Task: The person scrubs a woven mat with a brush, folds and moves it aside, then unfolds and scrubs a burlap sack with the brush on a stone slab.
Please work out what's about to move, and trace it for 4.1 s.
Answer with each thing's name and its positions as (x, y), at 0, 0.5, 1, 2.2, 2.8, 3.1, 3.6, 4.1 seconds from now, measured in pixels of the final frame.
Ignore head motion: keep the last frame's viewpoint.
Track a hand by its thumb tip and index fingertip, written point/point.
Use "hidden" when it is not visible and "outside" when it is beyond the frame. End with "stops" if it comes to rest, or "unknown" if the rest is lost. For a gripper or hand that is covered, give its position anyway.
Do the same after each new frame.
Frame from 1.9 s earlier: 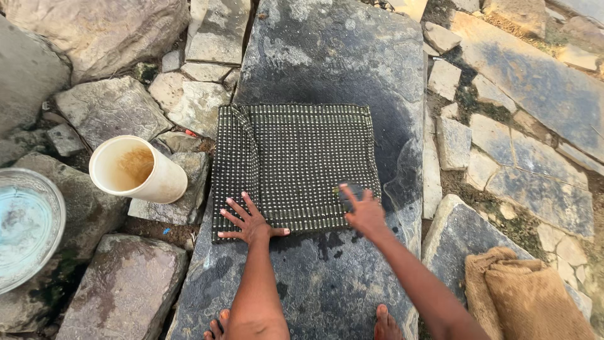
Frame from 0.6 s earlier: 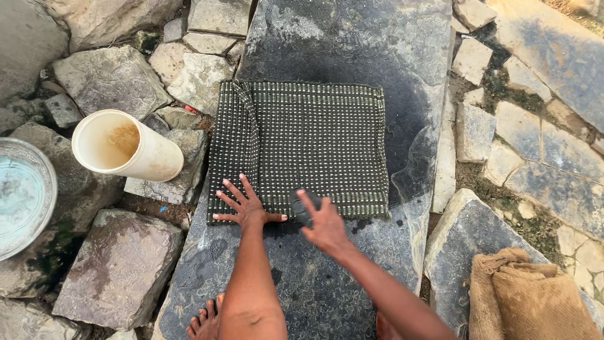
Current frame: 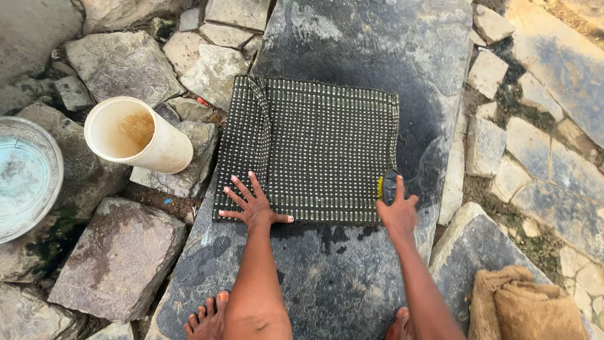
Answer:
grey scrub brush with yellow bristles: (389, 188) (380, 171) (303, 180) (381, 185) (369, 186) (310, 199) (383, 193) (366, 193)
right hand: (380, 204)/(402, 175) (374, 188)/(389, 161) (302, 203)/(303, 167) (370, 199)/(395, 173) (363, 204)/(375, 172) (304, 218)/(319, 183) (370, 205)/(399, 179) (358, 210)/(379, 179)

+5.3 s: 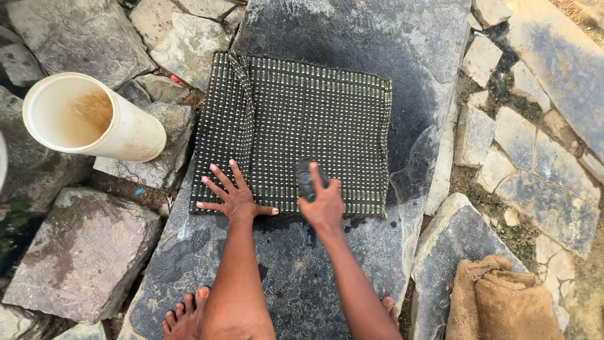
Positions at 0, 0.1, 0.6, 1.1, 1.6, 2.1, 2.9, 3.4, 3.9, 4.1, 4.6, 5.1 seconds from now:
grey scrub brush with yellow bristles: (310, 179) (315, 179) (378, 181) (373, 175) (347, 186) (364, 183) (316, 179) (390, 170) (350, 165) (392, 158) (393, 186) (409, 182)
right hand: (302, 202)/(315, 165) (307, 199)/(321, 163) (363, 191)/(393, 185) (364, 192)/(385, 161) (336, 203)/(357, 171) (352, 202)/(377, 172) (312, 200)/(328, 165) (376, 182)/(403, 160) (344, 184)/(361, 153) (381, 173)/(407, 148) (387, 204)/(407, 177) (402, 196)/(424, 168)

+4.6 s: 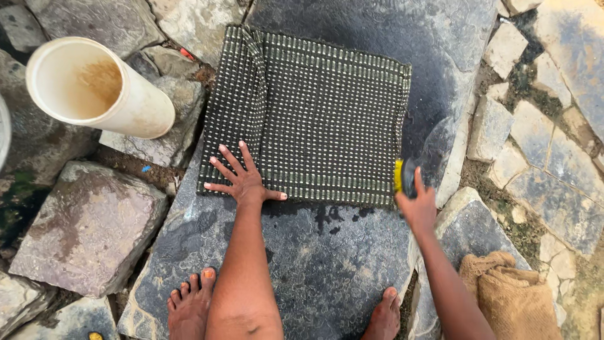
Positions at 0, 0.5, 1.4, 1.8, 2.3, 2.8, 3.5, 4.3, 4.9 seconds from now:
grey scrub brush with yellow bristles: (406, 178) (425, 174) (326, 182) (338, 176) (388, 163) (318, 153) (312, 137) (339, 136) (295, 157)
right hand: (399, 195)/(421, 170) (415, 188)/(441, 161) (323, 202)/(331, 166) (333, 195)/(346, 161) (377, 176)/(402, 151) (317, 172)/(326, 136) (312, 160)/(318, 121) (338, 154)/(348, 121) (291, 182)/(295, 145)

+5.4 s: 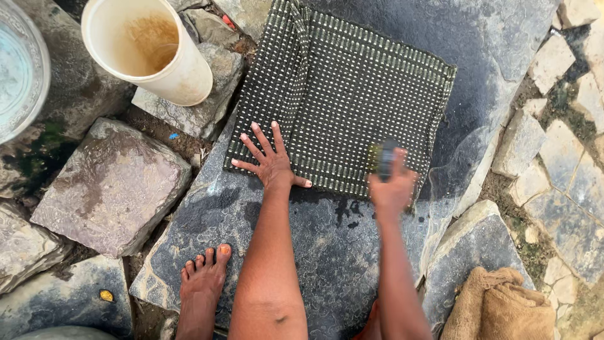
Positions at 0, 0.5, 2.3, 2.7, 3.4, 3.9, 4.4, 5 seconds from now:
dark green woven mat: (342, 107) (342, 107) (417, 148) (378, 130) (373, 120) stops
grey scrub brush with yellow bristles: (386, 161) (389, 167) hidden (448, 159) (476, 129) (386, 135) (386, 149) (380, 144)
left hand: (312, 184)/(271, 123) (311, 184)/(269, 124) (284, 50)/(283, 49) (294, 123)/(293, 105) (280, 139)/(281, 115) (273, 136)/(283, 112) (263, 137)/(282, 111) (257, 139)/(278, 110)
right hand: (375, 178)/(403, 148) (378, 183)/(405, 156) outside/(600, 143) (455, 159)/(450, 154) (462, 135)/(491, 120) (365, 142)/(392, 116) (371, 161)/(389, 133) (365, 158)/(385, 126)

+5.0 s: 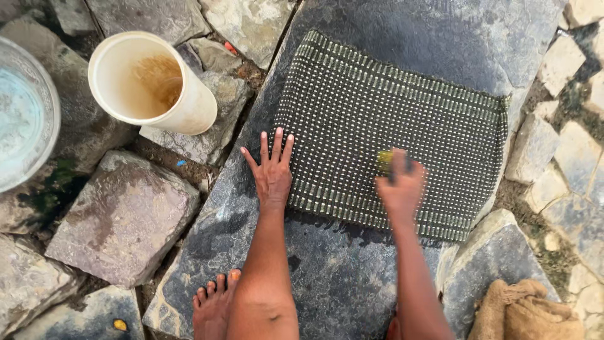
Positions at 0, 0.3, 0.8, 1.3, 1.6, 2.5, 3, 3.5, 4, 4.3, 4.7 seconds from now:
grey scrub brush with yellow bristles: (394, 165) (374, 172) (416, 203) (349, 204) (412, 217) (358, 178) (427, 176) (333, 144) (362, 141) (378, 142) (363, 138)
left hand: (270, 163)/(290, 134) (268, 163)/(290, 134) (267, 162)/(290, 134) (266, 162)/(286, 133) (266, 161)/(286, 133) (283, 149)/(278, 126) stops
right hand: (379, 179)/(398, 148) (358, 187)/(383, 171) (395, 207)/(424, 185) (337, 218)/(365, 195) (394, 217)/(423, 195) (346, 196)/(363, 167) (407, 181)/(435, 157) (323, 163)/(332, 126) (352, 157)/(369, 124) (367, 153)/(387, 128) (350, 148)/(377, 122)

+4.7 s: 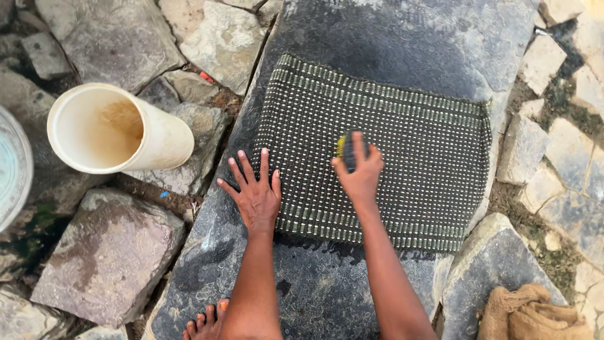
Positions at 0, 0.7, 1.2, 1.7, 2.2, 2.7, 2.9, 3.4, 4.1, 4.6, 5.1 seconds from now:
grey scrub brush with yellow bristles: (351, 151) (357, 166) (333, 156) (290, 147) (267, 124) (345, 136) (276, 115) (360, 137) (296, 100) (329, 95) (321, 88)
left hand: (275, 172)/(264, 149) (327, 176)/(313, 152) (338, 176)/(345, 142) (316, 157)/(297, 137) (280, 146)/(275, 113) (352, 154)/(358, 126) (292, 135)/(289, 100) (356, 152)/(365, 125) (315, 110)/(307, 88) (334, 117)/(346, 84) (333, 105)/(343, 78)
right hand: (340, 161)/(364, 134) (386, 171)/(403, 157) (384, 174)/(400, 159) (384, 173)/(400, 158) (384, 175)/(400, 160) (383, 175)/(399, 160) (383, 175)/(399, 160) (382, 175)/(397, 161) stops

